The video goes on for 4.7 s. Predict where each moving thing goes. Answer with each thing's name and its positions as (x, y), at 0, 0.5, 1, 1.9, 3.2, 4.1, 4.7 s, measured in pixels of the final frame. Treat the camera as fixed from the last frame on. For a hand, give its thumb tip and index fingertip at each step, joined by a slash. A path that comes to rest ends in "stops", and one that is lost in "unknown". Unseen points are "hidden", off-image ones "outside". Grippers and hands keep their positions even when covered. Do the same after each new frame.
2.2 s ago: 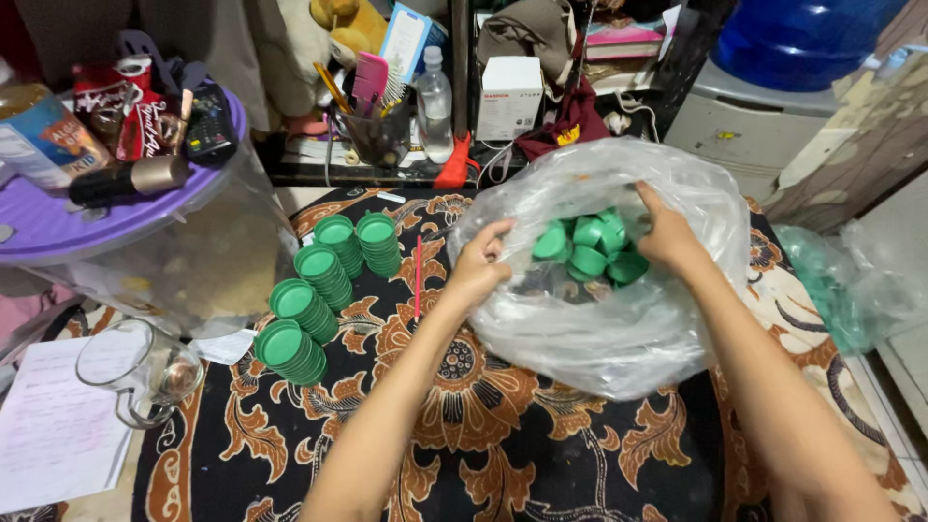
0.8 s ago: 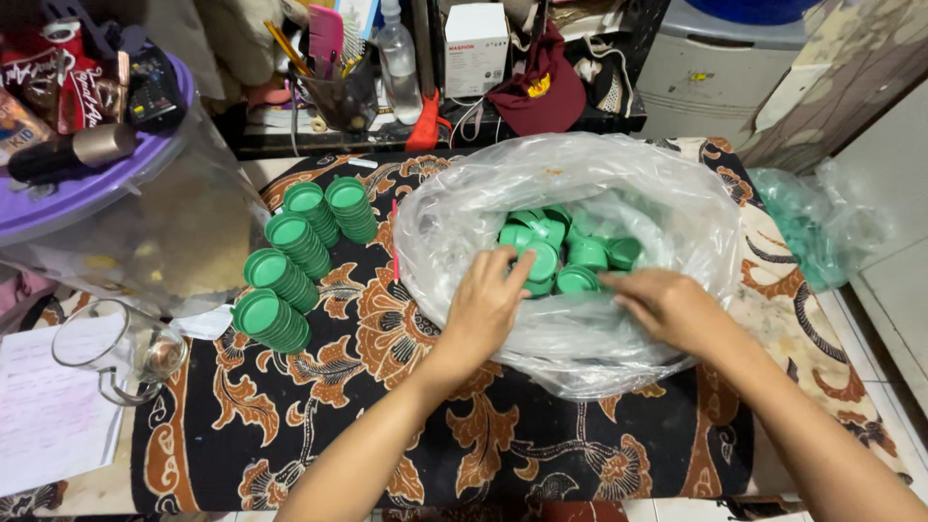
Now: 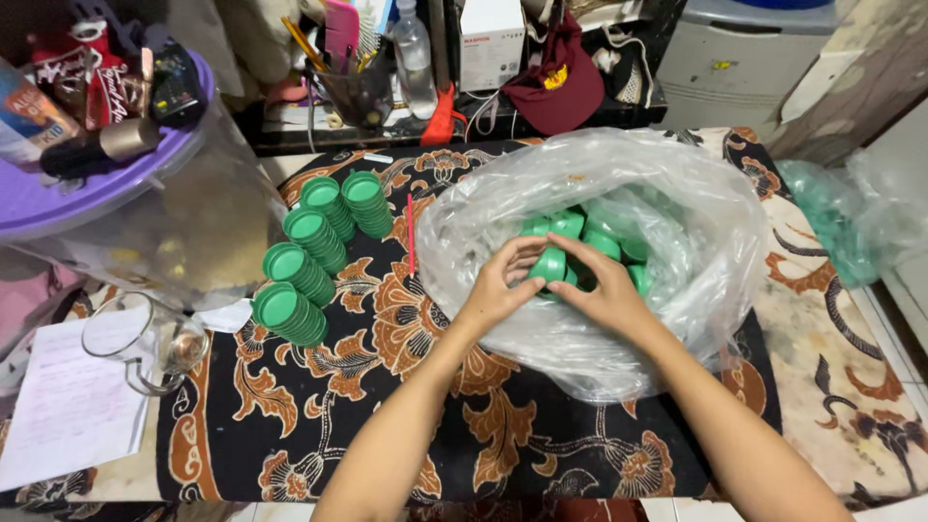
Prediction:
small stack of green plastic lids: (548, 265) (537, 262) (522, 252) (530, 248) (535, 272) (525, 279) (525, 288)
green plastic lid: hidden (567, 267) (548, 279) (575, 253) (548, 260) hidden hidden
left hand: (543, 282)/(541, 241) (524, 255)/(542, 237) (506, 240)/(530, 223) (519, 250)/(536, 249) (513, 241)/(547, 249) (502, 240)/(543, 271) (509, 244)/(541, 280)
right hand: (551, 291)/(554, 238) (567, 284)/(575, 244) (550, 304)/(564, 285) (581, 274)/(592, 270) (555, 282)/(559, 280) (553, 294)/(548, 288) (555, 313)/(543, 303)

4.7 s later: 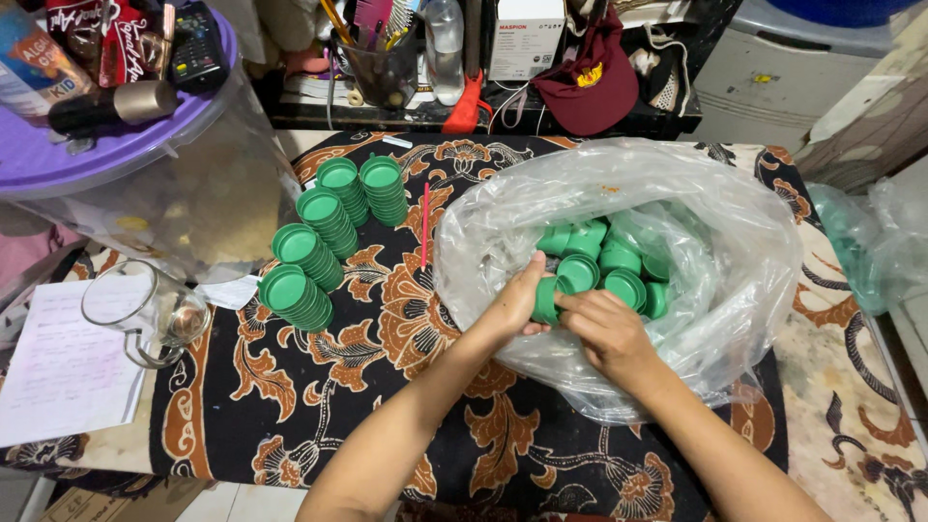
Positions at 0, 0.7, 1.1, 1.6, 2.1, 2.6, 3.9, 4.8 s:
small stack of green plastic lids: (548, 300) (575, 306) (586, 289) (580, 294) (581, 294) (583, 298) (581, 295) (547, 254)
left hand: (535, 252)/(563, 292) (574, 277)/(564, 269) (586, 302)/(575, 268) (557, 301)/(572, 276) (553, 300)/(572, 280) (565, 304)/(574, 282) (563, 303)/(570, 283) (557, 271)/(544, 236)
right hand: (579, 330)/(568, 319) (578, 310)/(580, 272) (595, 294)/(598, 269) (593, 297)/(594, 275) (595, 298)/(594, 279) (603, 297)/(598, 282) (597, 299)/(590, 279) (618, 243)/(614, 232)

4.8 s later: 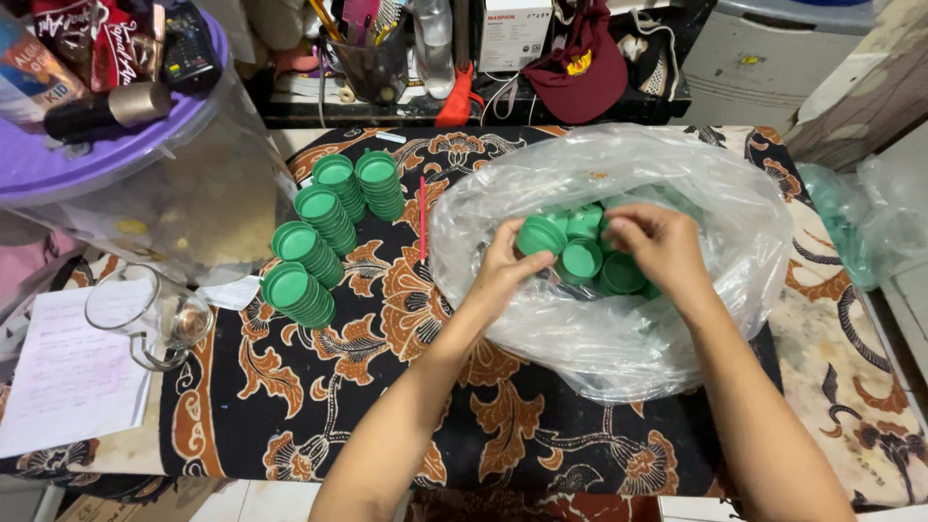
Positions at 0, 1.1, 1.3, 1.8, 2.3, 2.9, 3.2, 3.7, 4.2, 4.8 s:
small stack of green plastic lids: (541, 238) (557, 255) (558, 254) (545, 251) (564, 261) (571, 274) (571, 275) (570, 267) (574, 263) (578, 273)
left hand: (551, 254)/(537, 220) (553, 274)/(559, 236) (554, 272)/(560, 236) (554, 261)/(551, 227) (559, 277)/(555, 225) (559, 280)/(570, 248) (557, 279)/(569, 252) (550, 278)/(564, 249) (556, 272)/(561, 243) (554, 279)/(567, 257)
right hand: (610, 223)/(606, 213) (585, 266)/(586, 261) (583, 267)/(585, 260) (563, 293)/(551, 275) (572, 278)/(584, 236) (588, 280)/(586, 249) (591, 278)/(587, 254) (588, 269)/(583, 247) (583, 274)/(593, 225) (596, 274)/(585, 254)

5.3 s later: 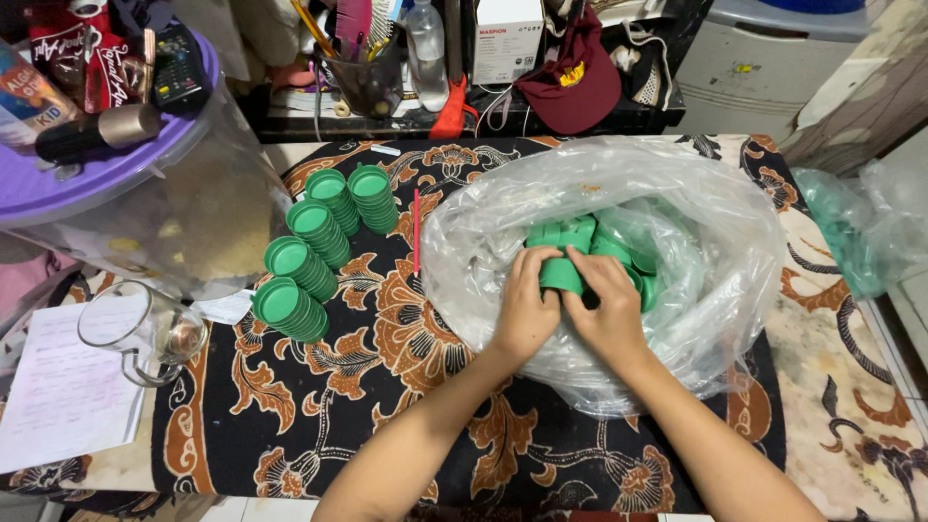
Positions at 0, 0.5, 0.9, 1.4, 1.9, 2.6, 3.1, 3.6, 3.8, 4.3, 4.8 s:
small stack of green plastic lids: (561, 276) (563, 278) (564, 276) (558, 280) (569, 279) (557, 274) (541, 267) (551, 277) stops
green plastic lid: hidden hidden hidden hidden hidden hidden (616, 287) (599, 261) (568, 271) stops
left hand: (549, 283)/(553, 255) (552, 284)/(554, 264) (550, 282)/(558, 256) (535, 288)/(555, 262) (591, 306)/(575, 245) (579, 290)/(550, 249) (554, 274)/(554, 250) (532, 258)/(561, 251) (537, 261)/(563, 250) (540, 264)/(561, 253) (539, 262)/(561, 259)
right hand: (567, 285)/(571, 243) (578, 286)/(578, 260) (580, 287)/(577, 257) (572, 290)/(571, 270) (583, 268)/(570, 268) (550, 297)/(560, 270) (613, 274)/(613, 264) (608, 277)/(609, 271) (584, 293)/(585, 285) (577, 297)/(578, 292) (577, 300)/(580, 294)

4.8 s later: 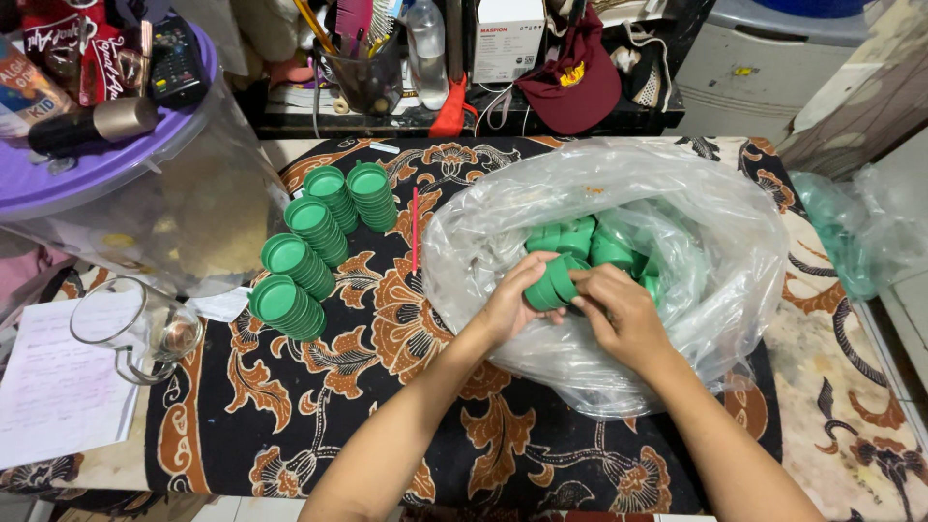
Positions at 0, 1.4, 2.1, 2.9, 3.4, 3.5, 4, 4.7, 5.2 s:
small stack of green plastic lids: (551, 284) (543, 284) (574, 286) (576, 281) (575, 288) (574, 288) (565, 276) (567, 285) (574, 281)
left hand: (539, 263)/(561, 259) (519, 254)/(549, 269) (571, 290)/(572, 257) (559, 298)/(564, 247) (545, 303)/(565, 260) (545, 304)/(564, 261) (555, 284)/(550, 248) (540, 294)/(559, 262) (567, 286)/(563, 251)
right hand: (577, 300)/(581, 295) (573, 307)/(551, 284) (585, 288)/(577, 261) (582, 289)/(585, 252) (585, 292)/(584, 263) (586, 290)/(583, 262) (574, 290)/(575, 248) (583, 293)/(579, 258) (584, 278)/(581, 253)

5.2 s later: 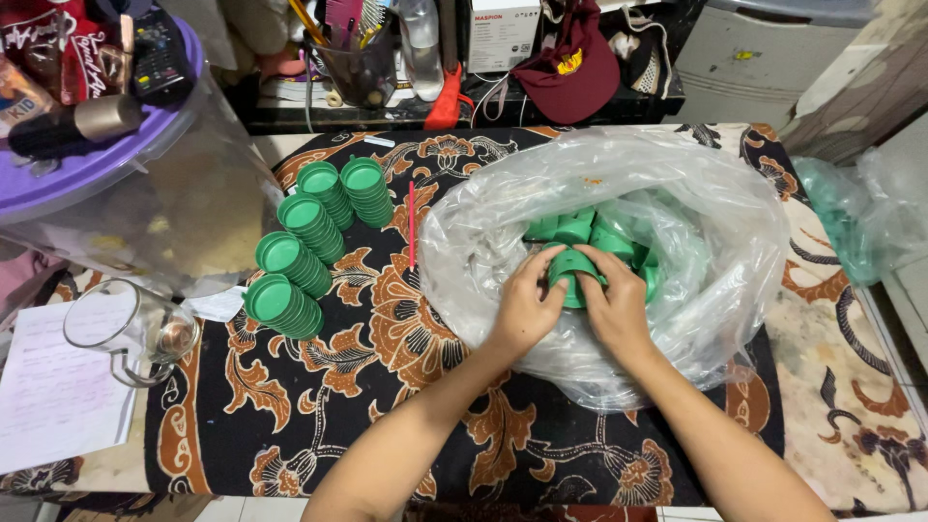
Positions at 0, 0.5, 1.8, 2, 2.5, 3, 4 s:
small stack of green plastic lids: (573, 276) (567, 274) (570, 277) (566, 273) (553, 261) (552, 269) (562, 277)
left hand: (565, 280)/(562, 245) (558, 280)/(557, 247) (585, 307)/(578, 251) (571, 288)/(572, 258) (534, 254)/(557, 241) (560, 283)/(559, 246) (572, 302)/(570, 257)
right hand: (583, 272)/(580, 247) (569, 286)/(576, 243) (594, 265)/(577, 257) (608, 255)/(597, 250) (635, 256)/(624, 242) (609, 277)/(611, 270) (589, 287)/(586, 279)

